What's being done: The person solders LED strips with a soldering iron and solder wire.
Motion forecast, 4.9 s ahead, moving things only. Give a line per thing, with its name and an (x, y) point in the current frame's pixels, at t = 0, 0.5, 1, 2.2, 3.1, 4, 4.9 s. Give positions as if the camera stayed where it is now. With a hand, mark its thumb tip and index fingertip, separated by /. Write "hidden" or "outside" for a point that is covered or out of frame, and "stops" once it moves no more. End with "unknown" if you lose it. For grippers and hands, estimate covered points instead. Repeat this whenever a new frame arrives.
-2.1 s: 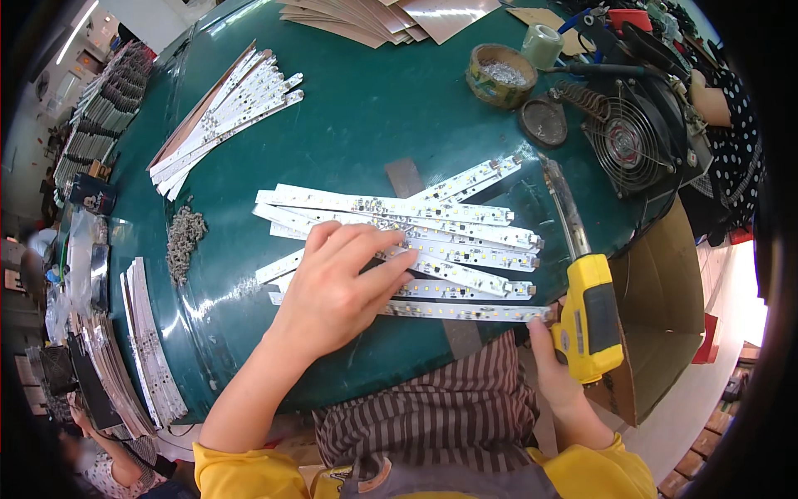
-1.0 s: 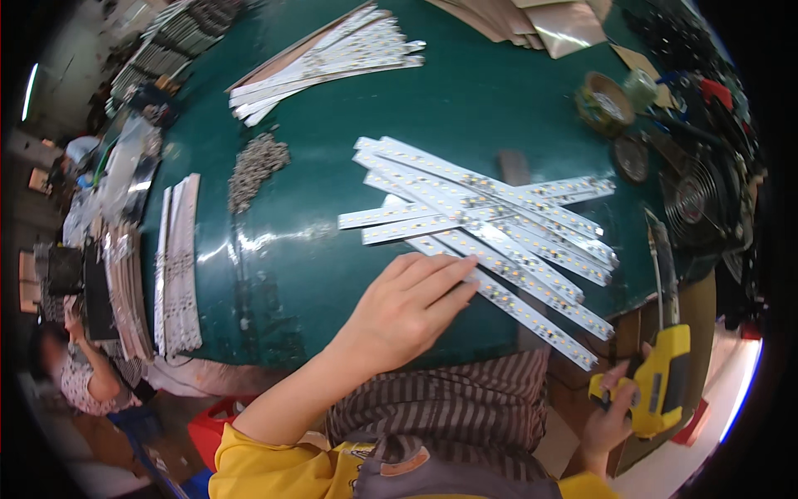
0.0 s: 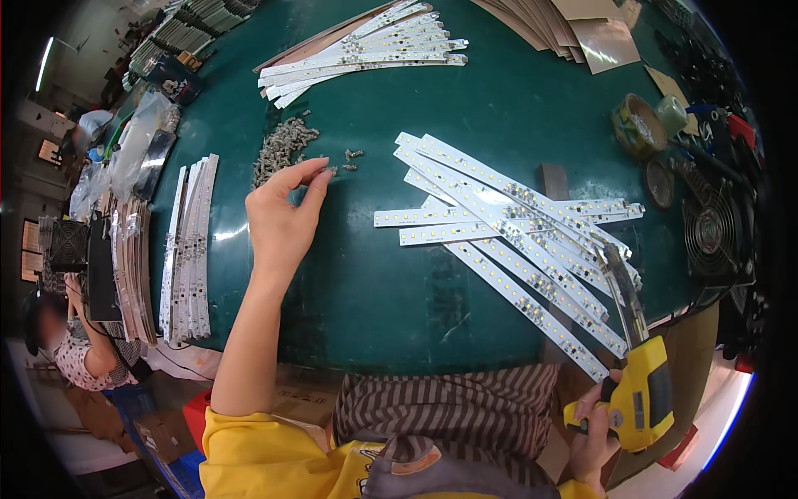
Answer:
yellow soldering gun: (641, 389) (621, 396) (610, 359) (614, 362) (627, 364) (627, 358) (623, 358)
small grey electronic component: (330, 168) (402, 230) (527, 366) (527, 363) (534, 367) (225, 86) hidden
left hand: (325, 174)/(322, 159) (387, 245)/(392, 225) (503, 374)/(523, 362) (515, 373)/(518, 358) (517, 378)/(522, 361) (209, 103)/(195, 80) (339, 179)/(328, 142)
right hand: (600, 404)/(614, 367) (552, 428)/(587, 381) (528, 377)/(542, 359) (523, 381)/(569, 335) (541, 372)/(552, 361) (544, 383)/(568, 355) (544, 380)/(564, 356)

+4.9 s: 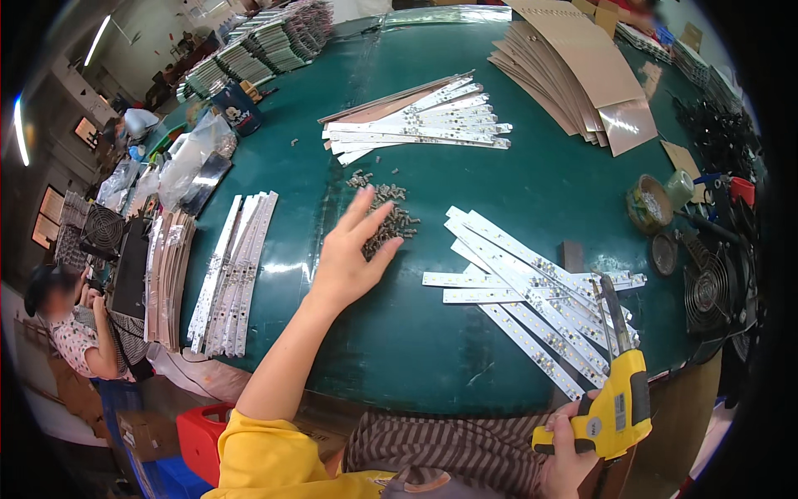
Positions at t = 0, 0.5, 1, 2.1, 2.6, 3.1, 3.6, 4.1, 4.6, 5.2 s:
yellow soldering gun: (620, 402) (619, 409) (612, 436) (605, 456) (597, 468) (596, 463) (599, 462) (609, 459) (644, 455) (642, 451)
small grey electronic component: hidden hidden (521, 345) (529, 358) stops
left hand: (391, 239)/(386, 205) (409, 242)/(405, 232) (495, 347)/(508, 335) (517, 365)/(515, 361) (516, 367)/(519, 361) (516, 366)/(519, 360) (514, 368)/(516, 361) (514, 367)/(518, 360) (504, 368)/(504, 361) (401, 248)/(392, 238)
right hand: (550, 422)/(569, 402) (548, 427)/(575, 400) (562, 445)/(592, 413) (558, 472)/(566, 443) (551, 487)/(565, 468) (550, 486)/(559, 467) (554, 484)/(564, 464) (569, 478)/(567, 454) (600, 459)/(628, 434) (587, 453)/(622, 429)

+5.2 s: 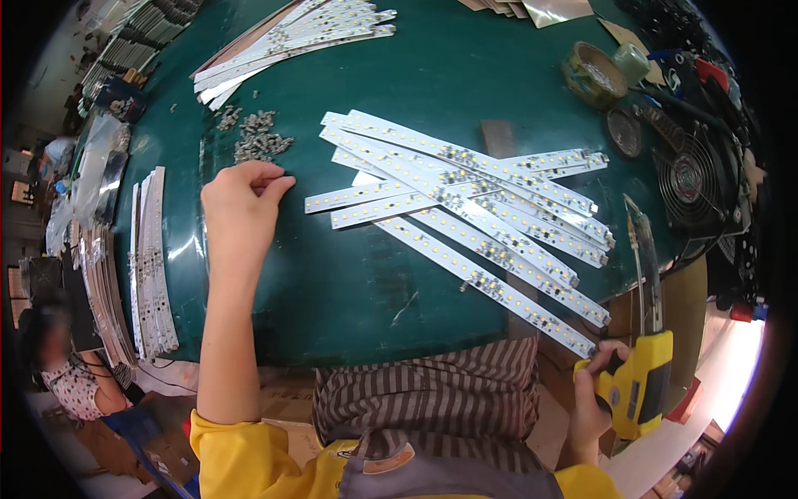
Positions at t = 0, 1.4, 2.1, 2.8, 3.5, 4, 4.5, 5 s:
yellow soldering gun: (641, 378) (629, 394) (597, 375) (591, 380) (601, 371) (647, 337) (645, 357) (627, 363)
white LED strip: (484, 282) (473, 297) stops
white LED strip: (494, 252) (494, 252) (494, 252) (494, 252) (494, 252) (493, 257) (491, 264) (480, 274)
small grey electronic component: (288, 175) (473, 253) (471, 257) (473, 257) (474, 259) (474, 260) (360, 224) (272, 198)
left hand: (285, 179)/(274, 170) (458, 270)/(467, 258) (457, 271)/(459, 264) (457, 272)/(457, 265) unknown
right hand: (574, 380)/(612, 351) (573, 393)/(597, 364) (549, 404)/(560, 374) (546, 396)/(557, 379) (550, 401)/(561, 371) (587, 340)/(616, 313) (585, 353)/(619, 325) (569, 362)/(600, 340)

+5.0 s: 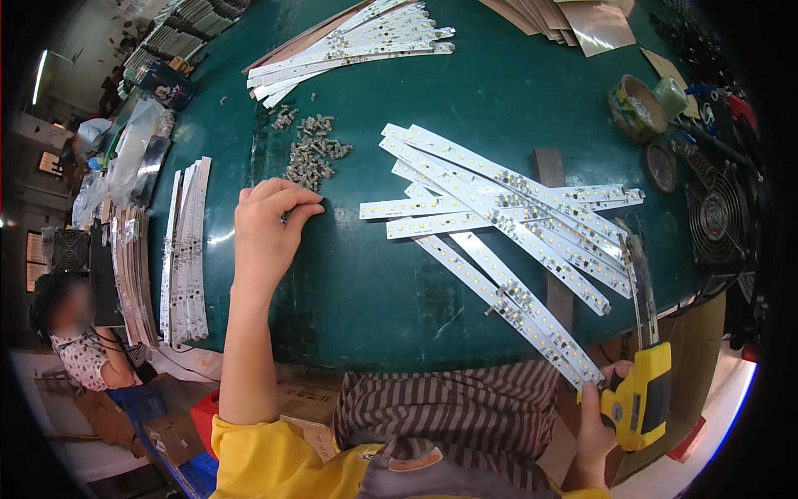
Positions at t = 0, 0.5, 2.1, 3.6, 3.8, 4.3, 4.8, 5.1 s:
yellow soldering gun: (642, 392) (675, 359) (642, 403) (660, 388) (649, 381) (644, 406) (646, 400) (643, 398)
white LED strip: (516, 294) (518, 283) (518, 283) (518, 283) (513, 280) (509, 293) (509, 292) (502, 288)
small grey electronic component: (323, 202) (332, 205) (502, 278) (500, 282) (491, 288) stops
left hand: (313, 208)/(310, 197) (323, 215)/(322, 203) (495, 289)/(497, 277) (495, 296)/(494, 280) (477, 290)/(478, 278) (314, 220)/(306, 211) (327, 216)/(321, 213) (324, 210)/(317, 196)
right hand: (588, 387)/(620, 367) (614, 359)/(647, 331) (605, 420)/(603, 389) (604, 382)/(640, 355) (596, 377)/(628, 354) (579, 403)/(608, 380) (580, 404)/(620, 372) (570, 412)/(609, 372)

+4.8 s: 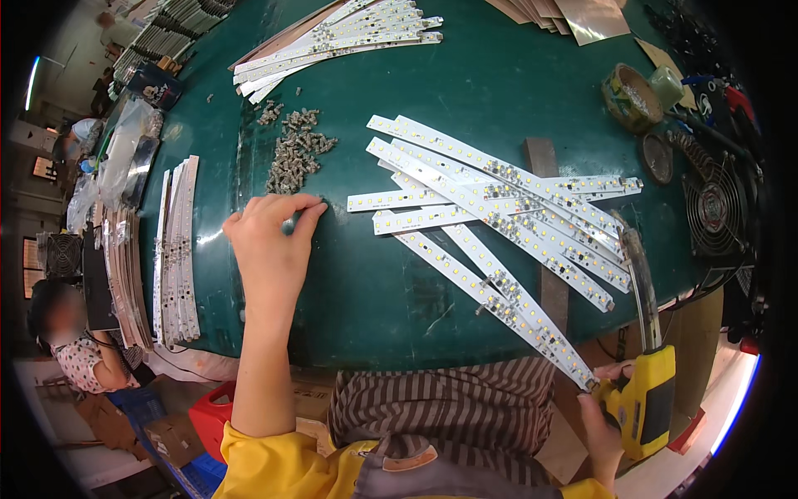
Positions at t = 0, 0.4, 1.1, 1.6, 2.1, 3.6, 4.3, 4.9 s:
yellow soldering gun: (646, 397) (643, 394) hidden hidden (608, 398) (679, 350) (551, 268) (588, 298)
white LED strip: (505, 284) (499, 280) hidden hidden (478, 276) (482, 291) stops
small grey electronic component: (324, 201) (325, 196) (332, 199) (323, 199) (322, 194) (333, 205) (449, 236) hidden
left hand: (316, 208)/(310, 205) (313, 202)/(306, 189) (323, 206)/(319, 194) (314, 209)/(310, 199) (317, 204)/(314, 193) (322, 215)/(319, 204) (438, 254)/(439, 233) (479, 274)/(489, 250)

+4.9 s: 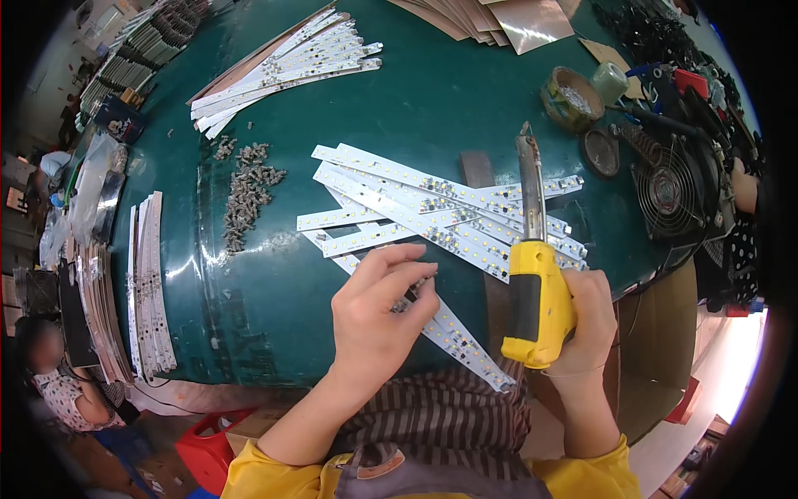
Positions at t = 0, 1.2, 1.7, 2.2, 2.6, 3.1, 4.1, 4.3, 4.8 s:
yellow soldering gun: (536, 297) (561, 351) (557, 358) (555, 362) (619, 372) (581, 371) (592, 368) (602, 371) (591, 391)
white LED strip: (436, 235) (457, 269) (457, 272) (459, 273) (454, 272) (454, 272) (455, 274) (459, 273) (428, 291)
small grey electronic component: hidden (441, 275) (444, 273) (449, 271) (442, 277) (442, 278) (440, 278) (406, 287) (406, 287)
left hand: (426, 287)/(432, 264) (425, 289)/(425, 276) (426, 288)/(431, 275) (431, 292)/(443, 277) (426, 292)/(424, 267) (430, 291)/(419, 254) (430, 292)/(419, 255) (420, 293)/(415, 257) (309, 246)/(309, 233)
right hand: (522, 313)/(554, 274) (539, 348)/(575, 320) (538, 352)/(572, 326) (530, 363)/(563, 334) (564, 398)/(571, 368) (537, 403)/(541, 382) (535, 370)/(579, 342) (542, 368)/(579, 345) (519, 390)/(537, 373)

